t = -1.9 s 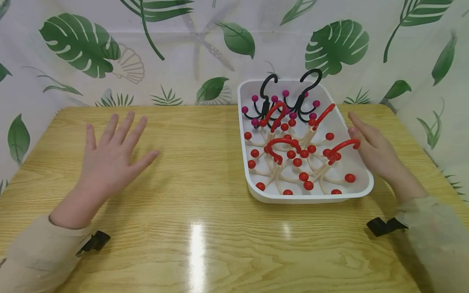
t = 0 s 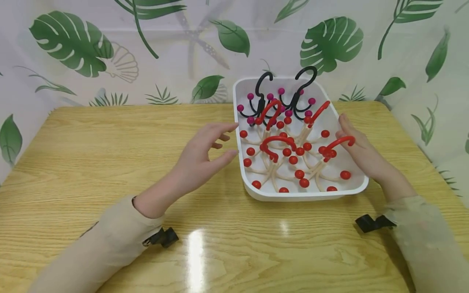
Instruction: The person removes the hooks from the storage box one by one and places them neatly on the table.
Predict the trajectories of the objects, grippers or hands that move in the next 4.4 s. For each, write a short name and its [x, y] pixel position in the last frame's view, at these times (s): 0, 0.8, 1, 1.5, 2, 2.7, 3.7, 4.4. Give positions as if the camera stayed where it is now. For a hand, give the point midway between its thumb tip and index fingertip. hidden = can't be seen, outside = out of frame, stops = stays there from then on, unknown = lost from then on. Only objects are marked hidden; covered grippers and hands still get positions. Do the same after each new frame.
beige multi-prong hanger with red hook and red ball tips: [274, 165] [274, 165] [274, 165] [274, 164] [277, 164] [278, 151] [219, 124] [185, 117]
left hand: [244, 139] [270, 140] [272, 141] [276, 144] [282, 143] [283, 126] [224, 95] [188, 93]

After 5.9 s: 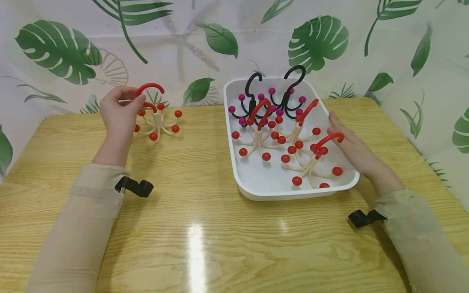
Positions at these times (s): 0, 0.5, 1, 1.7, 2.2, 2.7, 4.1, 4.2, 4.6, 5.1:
left hand: [157, 97] [157, 95] [155, 92] [183, 84] [219, 94] [248, 108] [267, 116] [267, 116] [269, 111] [268, 104]

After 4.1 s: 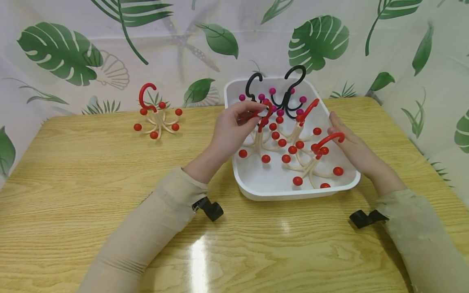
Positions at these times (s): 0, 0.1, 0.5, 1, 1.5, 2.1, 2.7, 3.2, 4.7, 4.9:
beige multi-prong hanger with red hook and red ball tips: [259, 133] [259, 133] [260, 130] [258, 127] [250, 121] [229, 113] [207, 106] [198, 109] [201, 112] [201, 112]
left hand: [267, 116] [267, 116] [269, 111] [268, 104] [262, 96] [240, 84] [217, 77] [210, 82] [209, 90] [208, 91]

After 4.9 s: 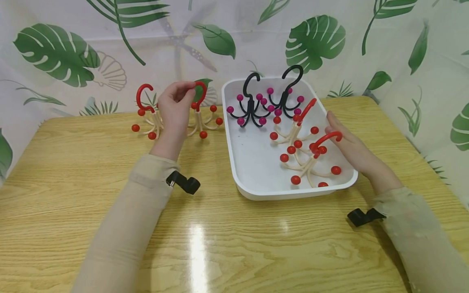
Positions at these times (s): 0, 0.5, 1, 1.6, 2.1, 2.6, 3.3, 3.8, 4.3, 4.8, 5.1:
left hand: [206, 91] [203, 91] [203, 85] [243, 93] [281, 116] [301, 138] [315, 147] [319, 148] [316, 148] [317, 149] [316, 144]

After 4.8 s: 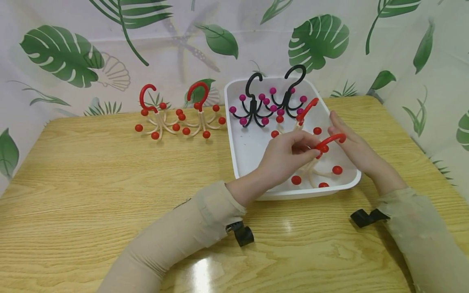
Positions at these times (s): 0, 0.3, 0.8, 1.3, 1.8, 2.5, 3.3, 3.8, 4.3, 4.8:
beige multi-prong hanger with red hook and red ball tips: [315, 160] [315, 157] [314, 148] [306, 140] [286, 133] [248, 130] [194, 133] [172, 137] [161, 137] [156, 137]
left hand: [320, 149] [318, 144] [317, 135] [309, 125] [287, 115] [248, 112] [197, 118] [175, 123] [164, 123] [159, 124]

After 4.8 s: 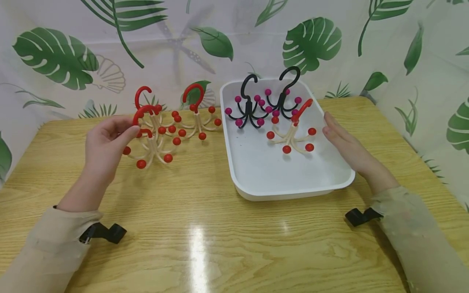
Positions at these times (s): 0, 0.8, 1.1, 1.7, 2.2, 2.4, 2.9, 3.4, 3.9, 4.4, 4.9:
left hand: [154, 126] [151, 127] [150, 128] [149, 129] [144, 122] [142, 117] [163, 108] [202, 108] [229, 104] [254, 106] [277, 110]

